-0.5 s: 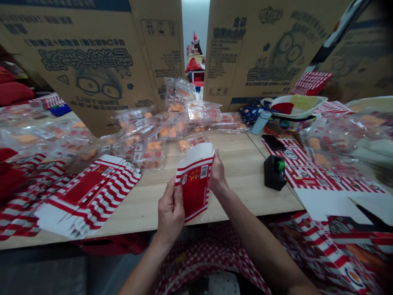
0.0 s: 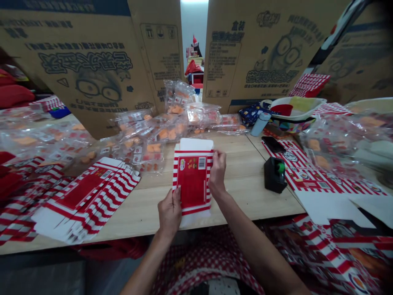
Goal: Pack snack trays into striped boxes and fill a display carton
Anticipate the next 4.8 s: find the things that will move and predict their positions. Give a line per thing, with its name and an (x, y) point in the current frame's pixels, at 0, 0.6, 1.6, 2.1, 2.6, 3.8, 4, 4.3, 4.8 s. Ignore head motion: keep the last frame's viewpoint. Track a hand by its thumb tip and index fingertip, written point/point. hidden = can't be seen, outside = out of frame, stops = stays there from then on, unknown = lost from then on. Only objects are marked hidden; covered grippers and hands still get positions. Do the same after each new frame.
red and white striped snack box: (193, 182) (189, 226) (189, 233) (191, 231) (190, 237) (194, 210) (211, 176) (224, 180) (225, 181)
left hand: (178, 193)/(182, 201) (174, 189)/(175, 196) (171, 194)/(176, 185) (177, 198)/(180, 188) (180, 204)/(179, 200) (184, 194)/(186, 186) (201, 175)/(205, 166) (215, 176)/(219, 171) (216, 177)/(219, 175)
right hand: (212, 155)/(214, 150) (202, 187)/(203, 189) (202, 198)/(193, 193) (198, 192)/(188, 185) (201, 204)/(189, 199) (226, 191)/(218, 179) (279, 177)/(276, 172) (284, 174)/(284, 176) (278, 186)/(280, 188)

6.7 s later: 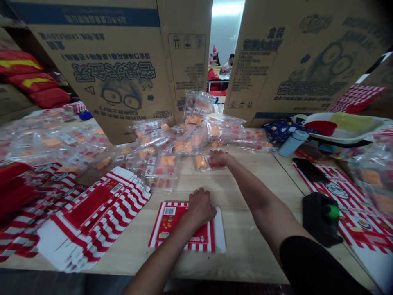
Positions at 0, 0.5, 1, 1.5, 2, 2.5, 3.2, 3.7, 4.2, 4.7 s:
red and white striped snack box: (184, 227) (187, 244) outside outside outside outside outside outside outside outside
clear wrapped snack tray: (209, 161) (234, 167) (268, 234) (269, 247) (239, 263) (210, 274) hidden hidden hidden hidden
left hand: (213, 206)/(210, 201) (183, 194)/(186, 203) (207, 237)/(208, 235) (236, 290)/(224, 257) (227, 279)/(204, 238) (200, 265)/(188, 227) (172, 249)/(186, 232) (181, 265)/(180, 261) (173, 264)/(170, 285) (164, 274)/(166, 288)
right hand: (209, 160)/(211, 154) (242, 164)/(237, 161) (253, 205)/(235, 211) (234, 211)/(233, 214) (221, 224)/(200, 218) (219, 257)/(210, 263) (207, 271)/(194, 276) (204, 275)/(223, 283) (223, 292)/(207, 266) (222, 277)/(208, 276)

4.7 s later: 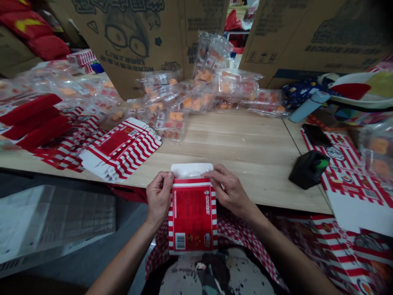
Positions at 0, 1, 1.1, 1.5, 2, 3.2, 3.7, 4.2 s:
red and white striped snack box: (192, 212) (201, 214) (201, 216) (204, 212) (203, 215) hidden hidden (243, 155)
left hand: (172, 175)/(173, 185) (182, 168)/(184, 172) (188, 176)/(186, 181) (195, 174)/(194, 168) (189, 177)/(190, 178) unknown
right hand: (213, 181)/(203, 179) (216, 171)/(208, 170) (216, 179)/(211, 180) (214, 176)/(215, 176) (218, 177)/(217, 180) unknown

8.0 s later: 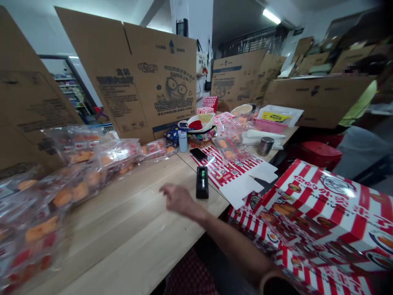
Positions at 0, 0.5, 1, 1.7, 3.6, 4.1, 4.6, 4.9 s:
black smartphone: (198, 154) (194, 153) (169, 155) (75, 232) (147, 168) hidden hidden hidden
right hand: (168, 198)/(159, 191) (193, 155)/(196, 152) (175, 161)/(173, 158) (101, 224)/(103, 211) (148, 160)/(148, 170) unknown

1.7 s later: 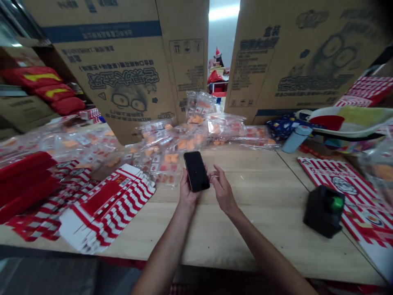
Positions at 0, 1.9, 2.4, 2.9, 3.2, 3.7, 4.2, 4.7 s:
black smartphone: (196, 170) (270, 150) hidden hidden hidden hidden hidden (349, 185)
red and white striped snack box: (101, 197) (101, 197) (101, 197) (101, 197) (94, 206) (102, 209) (112, 216) (135, 233)
right hand: (214, 176)/(213, 166) (283, 142)/(272, 152) unknown

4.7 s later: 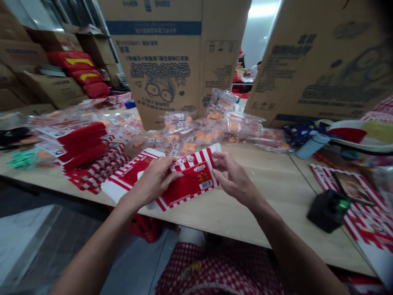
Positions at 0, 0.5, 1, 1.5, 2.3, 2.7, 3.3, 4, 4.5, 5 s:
red and white striped snack box: (187, 178) (215, 182) (233, 187) (235, 185) (225, 228) (226, 233) (228, 235) (227, 237) (226, 236) (229, 238)
left hand: (179, 171)/(174, 168) (205, 176)/(205, 178) (222, 173)/(223, 183) (221, 191)/(221, 195) (212, 188)/(209, 188) (213, 195)/(213, 191) (216, 200)/(215, 196) (208, 205)/(212, 204) (211, 207)/(214, 207) (216, 211)/(219, 210)
right hand: (213, 172)/(212, 161) (233, 161)/(229, 160) (246, 162)/(239, 169) (248, 160)/(244, 166) (236, 194)/(235, 192) (236, 200)/(236, 199) (238, 206)/(235, 206) (235, 210)/(234, 210) (239, 214)/(241, 217) (242, 214)/(241, 217)

